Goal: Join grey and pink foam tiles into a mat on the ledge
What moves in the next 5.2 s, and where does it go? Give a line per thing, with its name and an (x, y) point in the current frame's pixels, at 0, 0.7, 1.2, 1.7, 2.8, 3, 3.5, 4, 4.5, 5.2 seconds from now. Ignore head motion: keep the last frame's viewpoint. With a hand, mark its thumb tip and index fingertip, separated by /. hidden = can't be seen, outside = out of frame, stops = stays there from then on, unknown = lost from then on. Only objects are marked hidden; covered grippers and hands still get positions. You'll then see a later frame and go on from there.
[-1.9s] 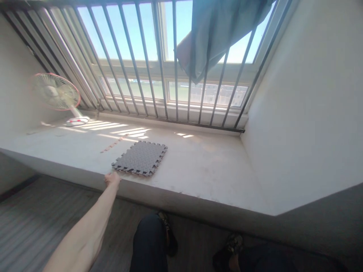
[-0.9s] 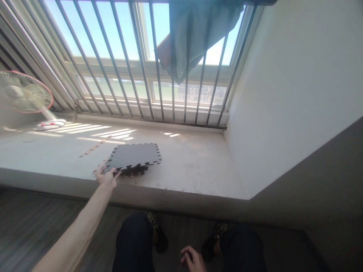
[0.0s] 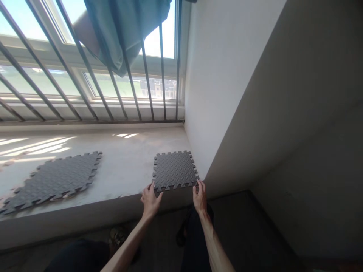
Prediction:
grey foam tile: (60, 176) (60, 176) (60, 176) (39, 178) (115, 180) (113, 177) (121, 172) (122, 172) (115, 170) (120, 169)
left hand: (159, 191)/(154, 182) (166, 190)/(162, 178) (165, 192)/(162, 178) (88, 188)/(81, 185) (101, 203)/(91, 202) unknown
right hand: (196, 186)/(197, 179) (198, 185)/(201, 177) (195, 185)/(199, 177) (194, 187)/(194, 181) (149, 186)/(155, 179) (151, 181)/(156, 175) (158, 183)/(161, 175) (157, 185)/(160, 177) (161, 187)/(155, 180) (162, 186)/(156, 180)

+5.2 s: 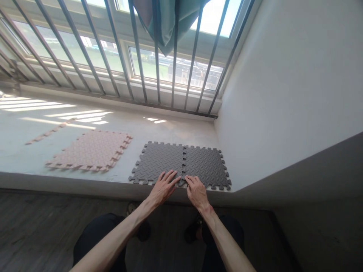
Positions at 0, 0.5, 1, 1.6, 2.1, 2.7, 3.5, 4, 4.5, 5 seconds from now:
pink foam tile: (92, 149) (92, 149) (92, 149) (92, 149) (92, 149) (90, 149) (151, 169) (185, 154) (200, 136) (202, 137)
left hand: (173, 186)/(181, 178) (174, 188)/(181, 178) (175, 188)/(181, 177) (175, 190)/(181, 178) (105, 168)/(99, 168) (110, 166)/(105, 166) (161, 194)/(161, 184) (163, 166)/(158, 161) unknown
right hand: (189, 186)/(183, 177) (186, 183)/(181, 174) (180, 161)/(180, 157) (178, 158)/(181, 150) (193, 216)/(189, 206) (173, 224)/(164, 219) (172, 181)/(173, 177) (210, 165)/(209, 161) (220, 149)/(221, 147) (215, 152)/(217, 147)

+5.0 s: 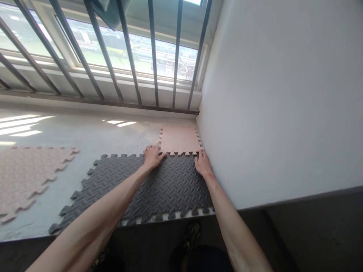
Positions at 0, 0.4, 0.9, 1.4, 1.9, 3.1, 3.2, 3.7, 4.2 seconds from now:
pink foam tile: (24, 178) (24, 178) (24, 178) (24, 178) (24, 178) (24, 178) (24, 178) (17, 177) (10, 177)
left hand: (166, 153)/(160, 146) (169, 157)/(167, 148) (182, 167)/(178, 152) (180, 166)/(175, 151) (174, 166)/(170, 154) outside outside unknown
right hand: (197, 157)/(200, 150) (195, 159)/(198, 152) (188, 161)/(193, 151) (182, 160)/(187, 151) (172, 160)/(175, 152) (146, 207)/(150, 188) (146, 205)/(149, 187) stops

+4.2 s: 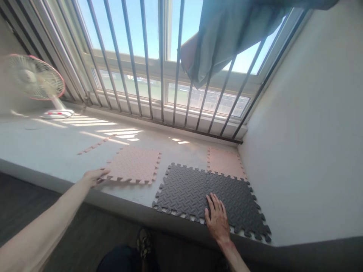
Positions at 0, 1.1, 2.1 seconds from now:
pink foam tile: (134, 164) (192, 155) (192, 155)
left hand: (114, 169)/(111, 168) (183, 161)/(177, 153) (179, 162)/(177, 158)
right hand: (208, 209)/(208, 196) (209, 168)/(211, 164) (207, 170)/(208, 167)

